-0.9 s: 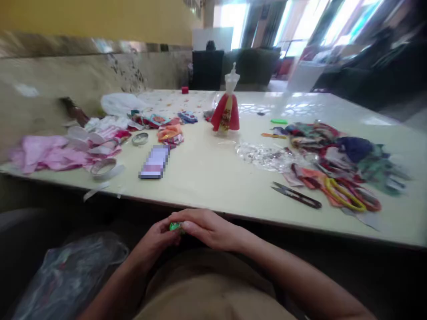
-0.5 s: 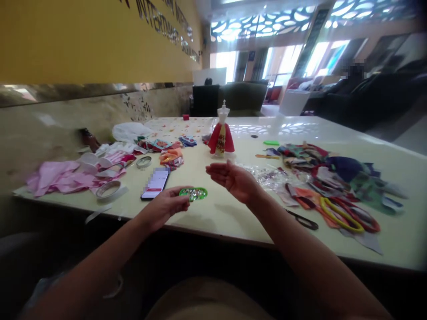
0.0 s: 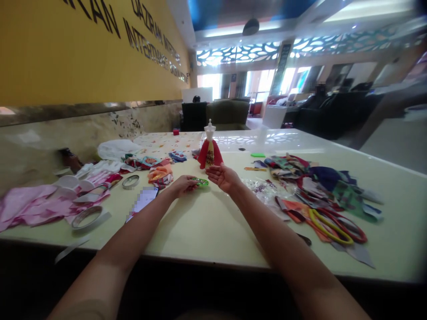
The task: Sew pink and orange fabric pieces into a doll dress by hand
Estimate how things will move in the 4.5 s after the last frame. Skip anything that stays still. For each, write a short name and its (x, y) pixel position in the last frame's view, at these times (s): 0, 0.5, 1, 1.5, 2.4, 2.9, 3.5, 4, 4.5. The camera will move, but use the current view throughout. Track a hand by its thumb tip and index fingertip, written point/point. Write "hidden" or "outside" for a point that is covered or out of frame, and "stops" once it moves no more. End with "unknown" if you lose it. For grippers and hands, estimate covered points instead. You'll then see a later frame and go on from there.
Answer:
small green oval pin tray: (195, 197) (202, 186) (203, 186) (203, 183) stops
right hand: (220, 164)/(212, 166) (219, 168)/(210, 170) (222, 168)/(213, 170) (223, 166)/(219, 169) (215, 135)/(219, 127) (205, 132)/(209, 130) (205, 132)/(210, 131) (206, 126)/(209, 129) (207, 139)/(211, 140)

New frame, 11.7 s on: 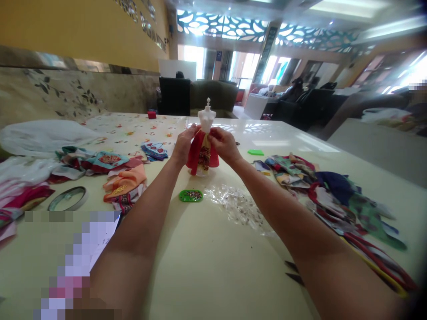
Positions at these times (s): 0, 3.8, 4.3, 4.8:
left hand: (198, 124)/(203, 128) (96, 289)/(64, 255) unknown
right hand: (209, 137)/(207, 134) outside/(269, 287) outside/(305, 306) (360, 257)/(348, 252)

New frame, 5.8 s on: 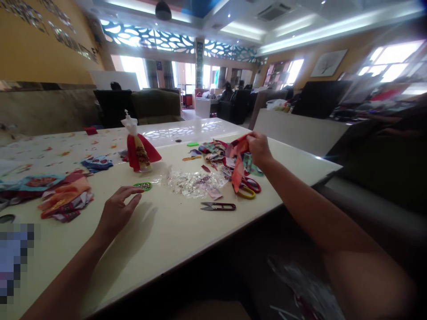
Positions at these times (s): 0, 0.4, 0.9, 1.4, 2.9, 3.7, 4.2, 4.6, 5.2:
pink and orange fabric piece: (238, 160) (231, 143) (149, 188) (134, 209) (115, 222) (126, 252) (148, 244) (150, 242) (154, 239)
left hand: (141, 194)/(144, 192) (143, 194)/(146, 189) (151, 212)/(152, 191) (120, 209)/(131, 210) (103, 204)/(113, 201) (142, 210)/(145, 206) (131, 215)/(136, 207) (135, 249)/(143, 220) (145, 235)/(149, 214)
right hand: (244, 137)/(243, 137) (239, 120)/(238, 119) (157, 158)/(159, 161) (153, 181)/(155, 181) (141, 214)/(135, 193) (141, 252)/(149, 246) (155, 209)/(162, 210) (160, 207)/(159, 210) (158, 210)/(158, 213)

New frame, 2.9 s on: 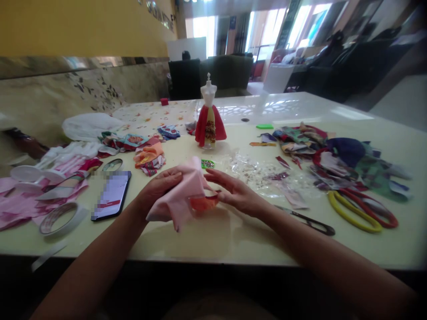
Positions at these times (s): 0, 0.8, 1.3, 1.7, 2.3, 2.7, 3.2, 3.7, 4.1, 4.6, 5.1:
pink and orange fabric piece: (185, 192) (188, 219) (208, 221) (209, 220) (212, 219) (213, 216) (212, 216) (211, 218) (209, 216) (203, 218) (198, 216)
left hand: (184, 175)/(191, 174) (206, 187)/(208, 184) (196, 189)/(201, 182) (199, 224)/(208, 198) (209, 215)/(214, 195) (203, 231)/(212, 218) (199, 230)/(209, 221) (198, 231)/(210, 220) (197, 232)/(204, 226) (205, 194)/(209, 184) (195, 191)/(195, 179)
right hand: (213, 195)/(206, 169) (206, 231)/(212, 227) (222, 192)/(228, 196) (225, 191)/(222, 194) (222, 194)/(221, 195) (237, 182)/(231, 186) (233, 182)/(232, 186) (229, 180)/(229, 187) (236, 191)/(232, 194) (228, 186)/(218, 184) (216, 229)/(214, 229)

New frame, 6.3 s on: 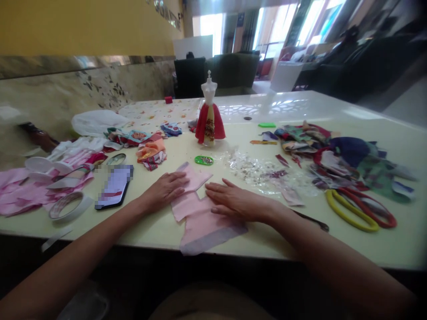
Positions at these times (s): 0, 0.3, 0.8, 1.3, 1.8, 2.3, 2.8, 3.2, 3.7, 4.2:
pink and orange fabric piece: (200, 212) (202, 211) (203, 212) (203, 212) (203, 212) (203, 212) (203, 212) (200, 210) (202, 193) (202, 202)
clear plastic bag of beads: (265, 172) (267, 169) (259, 169) (250, 162) stops
left hand: (184, 189)/(190, 180) (183, 189)/(190, 179) (183, 189)/(189, 180) (183, 189)/(189, 179) (182, 188)/(189, 180) (182, 188)/(189, 179) (183, 189)/(189, 179) (183, 189)/(190, 179) (182, 188)/(185, 180) (182, 192)/(182, 192)
right hand: (211, 208)/(207, 195) (224, 191)/(223, 175) (247, 208)/(240, 187) (250, 189)/(241, 187) (262, 198)/(251, 194) (257, 192)/(253, 196) (249, 187)/(235, 182) (221, 206)/(208, 196) (212, 222)/(208, 215) (227, 225)/(230, 227)

